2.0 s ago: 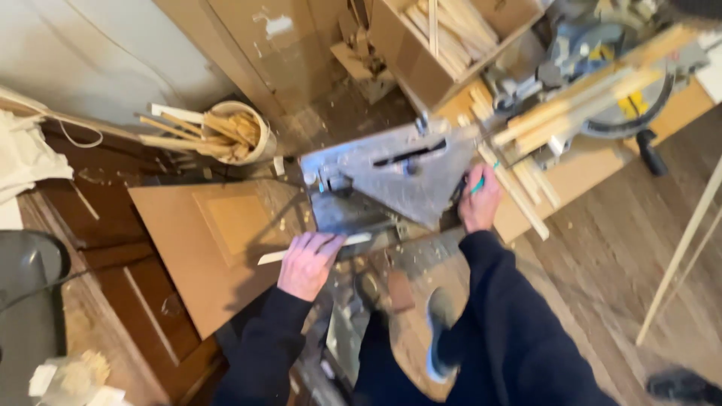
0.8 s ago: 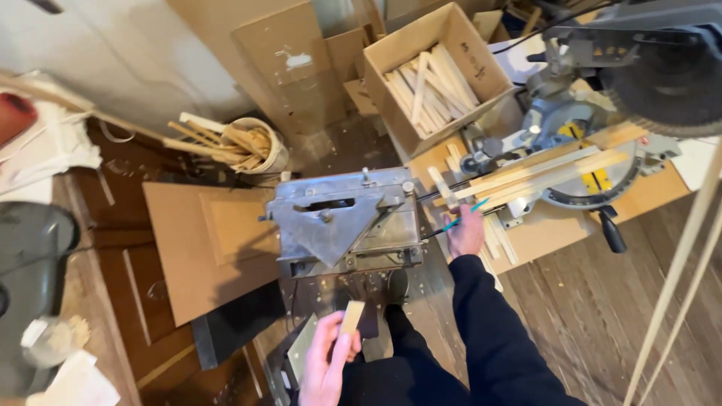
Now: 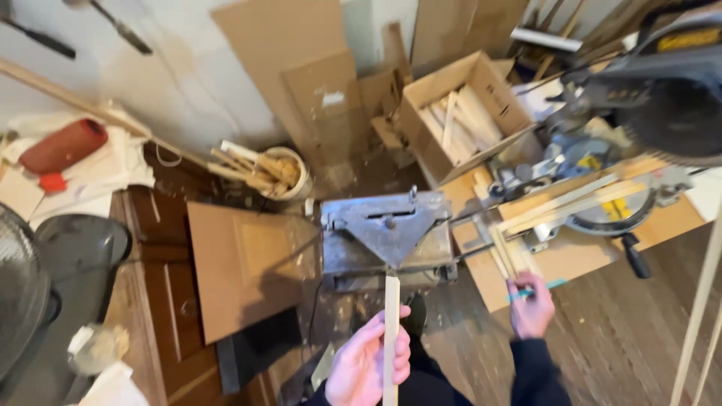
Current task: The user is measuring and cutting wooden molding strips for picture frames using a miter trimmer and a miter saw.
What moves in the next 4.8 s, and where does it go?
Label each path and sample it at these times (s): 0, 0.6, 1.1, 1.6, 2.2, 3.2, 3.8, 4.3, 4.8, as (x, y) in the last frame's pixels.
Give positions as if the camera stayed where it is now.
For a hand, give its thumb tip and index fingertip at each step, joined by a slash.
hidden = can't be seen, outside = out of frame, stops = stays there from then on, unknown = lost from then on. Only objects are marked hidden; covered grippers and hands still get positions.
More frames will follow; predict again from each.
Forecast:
short wooden molding piece: (391, 344) (423, 302) (421, 200) (419, 202) (411, 202) (488, 138) (598, 289) outside outside
teal pencil: (535, 290) (481, 287) (453, 228) (445, 229) (468, 246) (548, 191) (634, 359) outside outside
long wooden molding strip: (702, 293) (702, 293) (702, 293) (702, 293) (702, 293) (702, 293) (702, 293) outside outside
left hand: (380, 320)/(407, 307) (417, 270)/(438, 253) (414, 217)/(423, 191) (412, 222)/(415, 196) (403, 212)/(409, 173) (310, 326)/(316, 317) (400, 336)/(408, 327) unknown
right hand: (510, 276)/(519, 274) (455, 300)/(430, 280) (417, 243)/(426, 231) (411, 244)/(421, 230) (425, 248)/(436, 227) (505, 184)/(525, 167) (575, 336)/(606, 319) outside (704, 235)/(721, 222)

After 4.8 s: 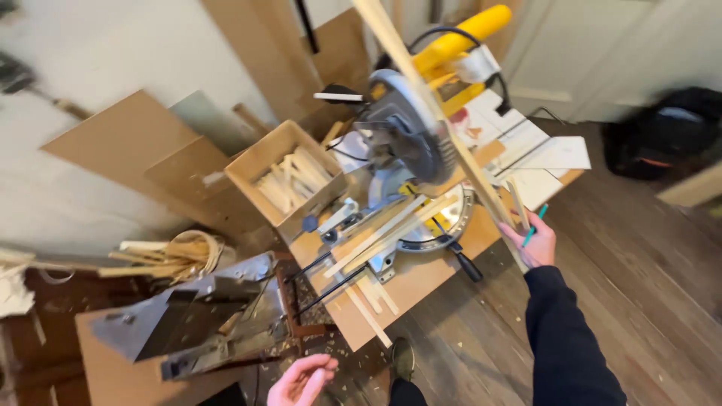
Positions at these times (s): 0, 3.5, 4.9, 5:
long wooden molding strip: (468, 164) (359, 296) (385, 261) (426, 253)
left hand: (323, 390)/(325, 376) (330, 322)/(320, 319) (270, 357)/(270, 337) (268, 367)/(269, 347)

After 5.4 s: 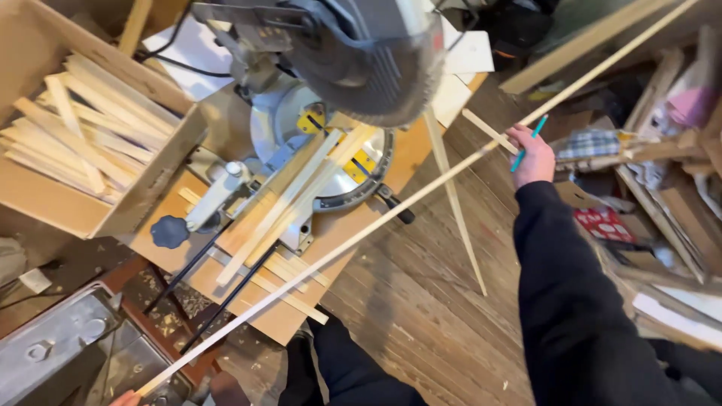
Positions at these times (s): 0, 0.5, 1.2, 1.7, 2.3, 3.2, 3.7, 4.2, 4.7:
short wooden molding piece: (491, 132) (380, 234) (399, 187) (399, 187) (390, 186) (379, 177) (379, 180) (384, 183) (372, 184)
teal pencil: (529, 143) (403, 207) (419, 171) (421, 171) (413, 171) (407, 165) (409, 169) (413, 172) (404, 172)
long wooden molding strip: (451, 173) (346, 242) (339, 241) (345, 235) (341, 234) (329, 228) (332, 235) (333, 239) (321, 237)
left hand: (169, 381)/(159, 369) (213, 343)/(208, 325) (197, 331)/(184, 321) (213, 335)/(202, 326) (223, 350)/(210, 341) (209, 344)/(194, 333) (202, 325)/(186, 311) (210, 336)/(200, 322) (202, 333)/(188, 323)
right hand: (518, 152)/(510, 138) (407, 218)/(372, 203) (413, 194)/(406, 188) (410, 188)/(404, 187) (397, 177)/(398, 184) (397, 181)/(391, 180) (394, 171)/(392, 178) (398, 188)/(391, 183) (395, 193)/(389, 190)

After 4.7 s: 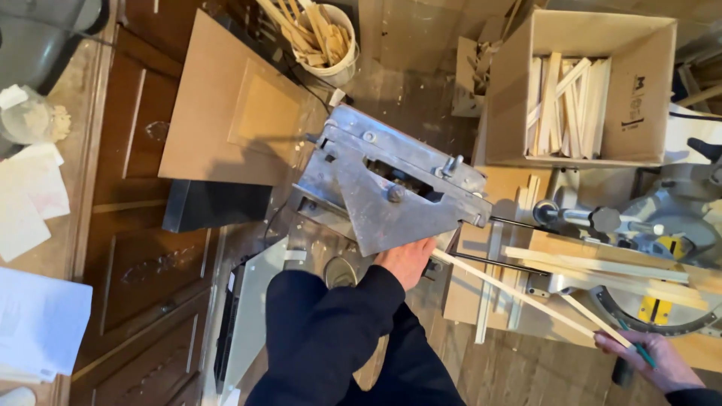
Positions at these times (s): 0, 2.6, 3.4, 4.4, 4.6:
short wooden molding piece: (596, 320) (561, 394) hidden (563, 325) (606, 340)
teal pencil: (640, 351) outside hidden (597, 336) (647, 387)
long wooden molding strip: (541, 307) outside outside (459, 331) outside
left hand: (423, 256)/(423, 241) outside (64, 383)/(85, 318) outside outside/(207, 388)
right hand: (610, 351)/(601, 341) outside/(555, 393) unknown

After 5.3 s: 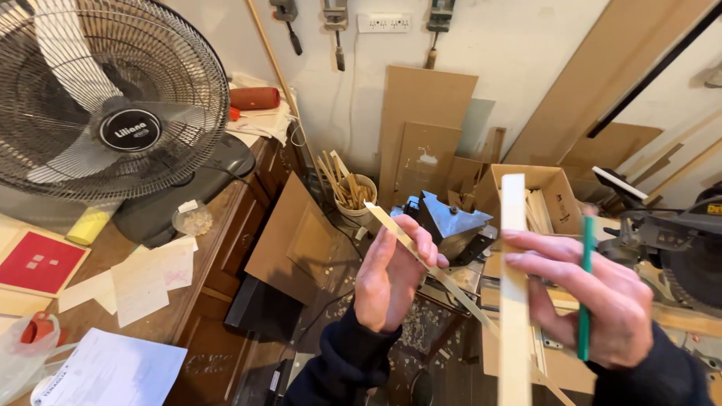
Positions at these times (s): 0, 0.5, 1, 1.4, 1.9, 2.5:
short wooden molding piece: (514, 293) (419, 248) (394, 254) (397, 257) (397, 259) (399, 262)
teal pencil: (585, 284) (516, 283) (464, 299) (466, 303) (474, 303) (482, 303)
long wooden molding strip: (479, 316) (425, 251) (401, 248) (402, 251) (395, 246) (397, 248)
left hand: (386, 233)/(415, 233) (381, 229)/(415, 229) (377, 238)/(401, 247) (376, 242)/(401, 253) (396, 260)/(408, 252) (390, 263)/(410, 255)
right hand: (533, 271)/(520, 250) (443, 284)/(479, 298) (409, 289)/(432, 297) (410, 283)/(429, 296) (407, 292)/(422, 296) (410, 298)/(426, 301)

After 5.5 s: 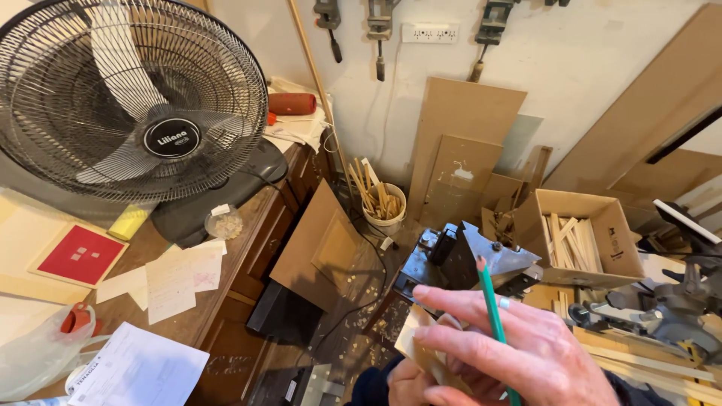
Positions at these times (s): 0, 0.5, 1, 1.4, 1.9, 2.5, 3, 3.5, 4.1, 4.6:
short wooden molding piece: (431, 359) (463, 366) (452, 359) (458, 367) (452, 370) (441, 372) (426, 367) (427, 353) (423, 336) (427, 341)
teal pencil: (498, 329) outside outside outside (580, 386) (518, 374) outside outside outside outside
right hand: (435, 395)/(431, 327) outside/(543, 382) outside/(528, 400) outside/(531, 405) outside/(496, 348) outside/(445, 342) outside/(497, 402) outside/(515, 400) outside outside

